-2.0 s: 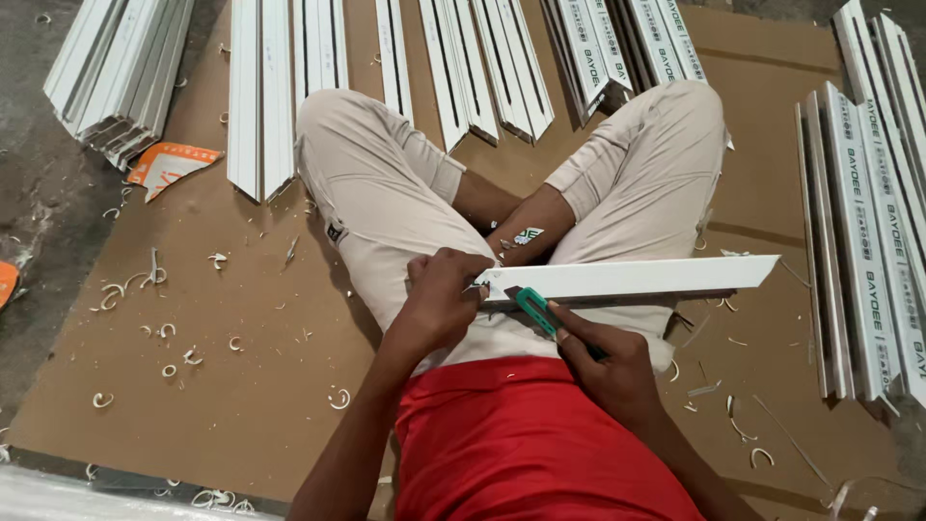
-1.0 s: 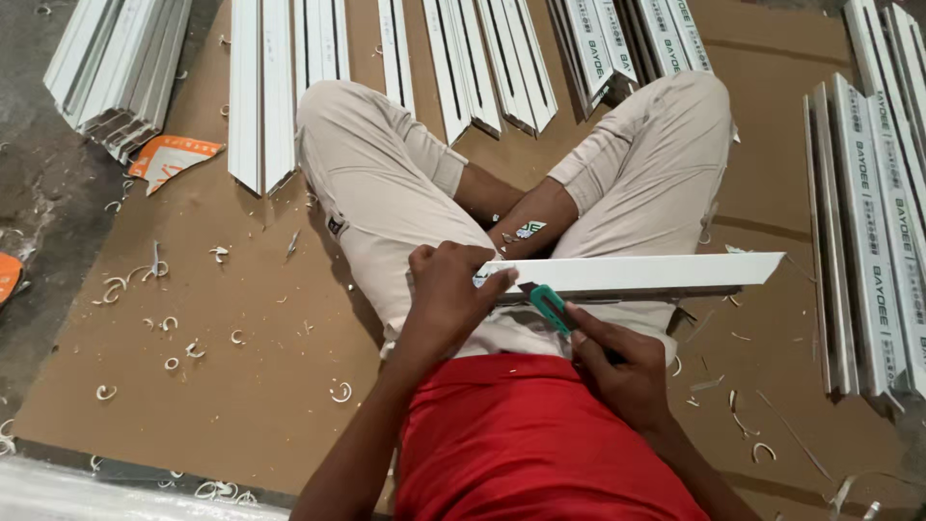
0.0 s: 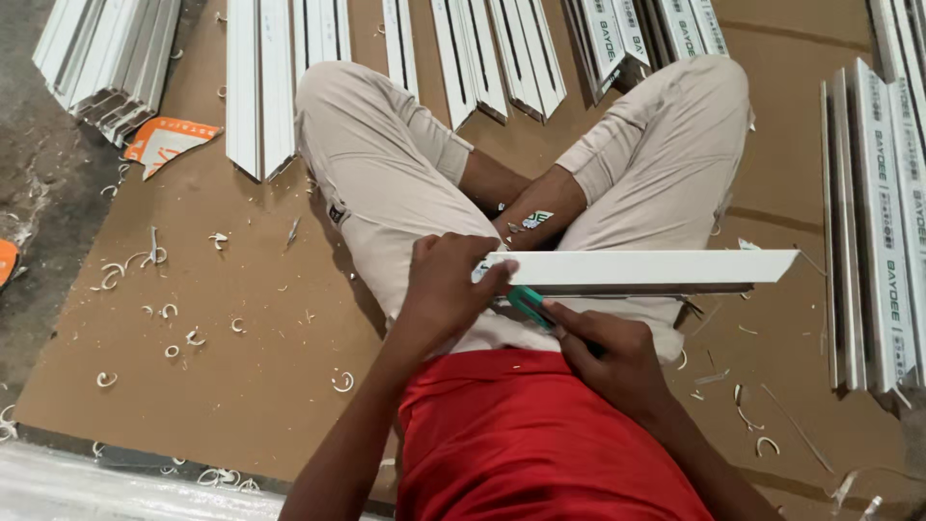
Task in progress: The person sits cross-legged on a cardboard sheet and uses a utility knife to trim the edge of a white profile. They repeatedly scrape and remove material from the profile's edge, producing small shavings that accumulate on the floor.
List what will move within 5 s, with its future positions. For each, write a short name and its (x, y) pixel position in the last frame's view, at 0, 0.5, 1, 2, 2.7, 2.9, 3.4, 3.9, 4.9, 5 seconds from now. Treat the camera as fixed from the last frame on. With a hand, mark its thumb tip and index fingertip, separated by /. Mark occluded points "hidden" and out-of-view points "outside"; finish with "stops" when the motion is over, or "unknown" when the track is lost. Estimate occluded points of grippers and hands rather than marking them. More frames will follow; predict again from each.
green utility knife: (544, 316) (562, 295) (560, 296) (570, 296) (556, 293) (553, 294) (559, 293) (556, 295) (548, 299) (544, 302)
left hand: (510, 266)/(498, 245) (498, 278)/(502, 253) (495, 281)/(500, 256) (516, 258)/(505, 253) (502, 285)/(501, 265) (499, 280)/(503, 250) (490, 278)/(503, 252) (487, 283)/(502, 262) (486, 282)/(501, 256) (487, 282)/(501, 254)
right hand: (565, 338)/(553, 302) (575, 314)/(570, 280) (571, 318)/(567, 280) (579, 312)/(581, 278) (568, 316)/(566, 278) (565, 316)/(564, 279) (567, 319)/(561, 277) (572, 320)/(563, 281) (560, 334)/(551, 290) (560, 335)/(550, 292)

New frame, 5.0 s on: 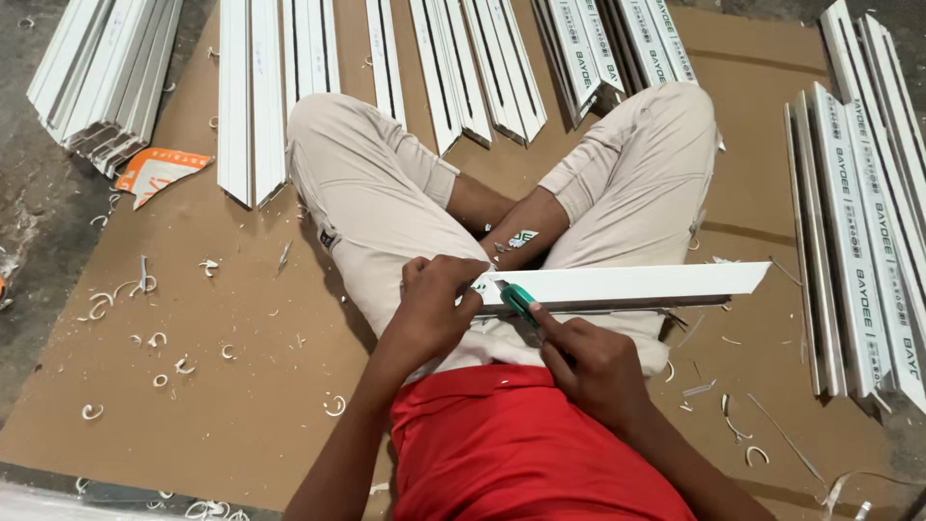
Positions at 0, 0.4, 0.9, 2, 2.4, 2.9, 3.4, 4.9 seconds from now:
green utility knife: (530, 313) (527, 312) (536, 309) (552, 309) (553, 308) (550, 307) (607, 298) (644, 263)
left hand: (474, 295)/(487, 268) (473, 295)/(485, 273) (472, 294)/(486, 270) (496, 271)/(488, 272) (489, 269)/(487, 265) (492, 265)/(487, 264) (449, 259)/(453, 246) (523, 309)/(520, 275)
right hand: (546, 345)/(534, 303) (547, 344)/(536, 304) (549, 334)/(541, 296) (561, 323)/(555, 289) (566, 324)/(561, 292) (564, 325)/(560, 292) (621, 315)/(618, 285) (630, 297)/(644, 267)

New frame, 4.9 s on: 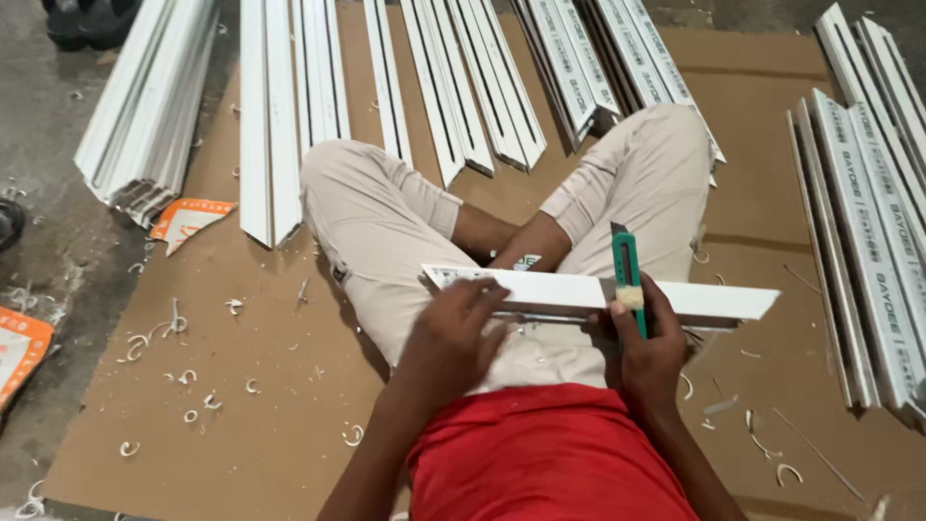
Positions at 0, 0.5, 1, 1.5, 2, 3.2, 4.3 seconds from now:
green utility knife: (628, 281) (630, 287) (634, 275) (554, 342) (541, 343) stops
left hand: (507, 334)/(502, 300) (476, 337)/(459, 321) (469, 341)/(455, 294) (472, 331)/(448, 294) stops
right hand: (617, 316)/(629, 284) (619, 310)/(630, 279) (624, 301)/(633, 272) (573, 357)/(573, 324) (547, 365)/(542, 330) (552, 366)/(549, 331) (548, 364)/(546, 339)

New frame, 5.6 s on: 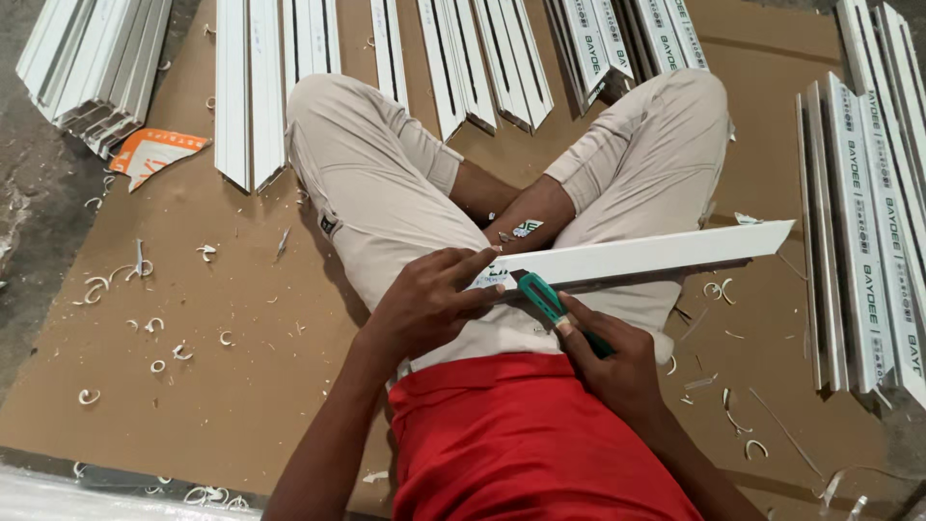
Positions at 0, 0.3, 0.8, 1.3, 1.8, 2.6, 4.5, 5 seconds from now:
white mitred PVC profile: (622, 259) (624, 259) (625, 257) (630, 256) (630, 255) (628, 258) (583, 243) (628, 264)
left hand: (487, 309)/(502, 291) (487, 308)/(501, 291) (502, 308)/(513, 274) (496, 304)/(505, 278) (499, 302)/(512, 269) (500, 303)/(489, 265) (558, 286)/(549, 260) (475, 270)/(481, 239)
right hand: (563, 329)/(564, 292) (560, 330)/(562, 293) (578, 321)/(584, 286) (574, 324)/(579, 288) (572, 324)/(577, 289) (563, 331)/(563, 295) unknown

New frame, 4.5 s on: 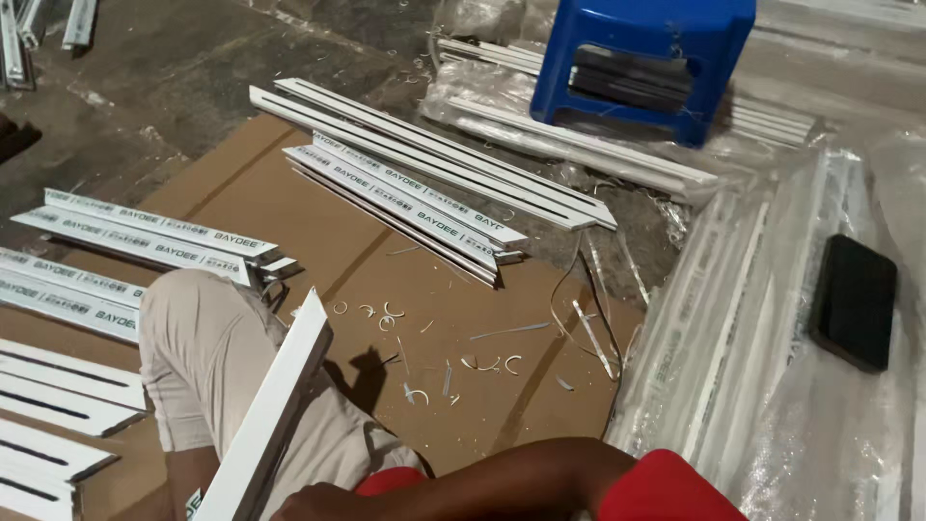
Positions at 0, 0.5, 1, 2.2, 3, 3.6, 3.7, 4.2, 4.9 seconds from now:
white mitred PVC profile: (266, 420) (278, 419) (233, 456) stops
green utility knife: hidden (288, 517) outside outside stops
left hand: (287, 470)/(264, 460) outside outside outside stops

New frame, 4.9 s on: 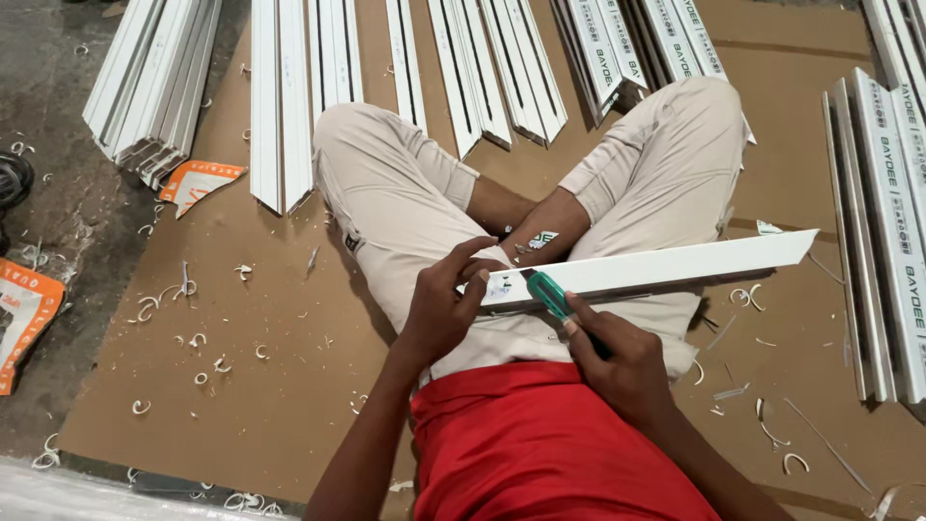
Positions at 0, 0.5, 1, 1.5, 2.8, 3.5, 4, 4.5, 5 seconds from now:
green utility knife: (561, 310) (562, 308) (562, 309) (563, 310) (590, 305) (588, 307) stops
left hand: (485, 271)/(493, 239) (484, 272)/(493, 240) (485, 271)/(493, 240) (486, 271)/(494, 240) (506, 298)/(528, 278) (505, 305)/(523, 281) (502, 311)/(525, 284) (501, 310)/(523, 278) (499, 307)/(518, 274)
right hand: (568, 331)/(566, 293) (571, 327)/(570, 290) (571, 328)/(569, 292) (573, 329)/(572, 292) (597, 324)/(604, 290) (593, 324)/(599, 289) (592, 324)/(597, 290) stops

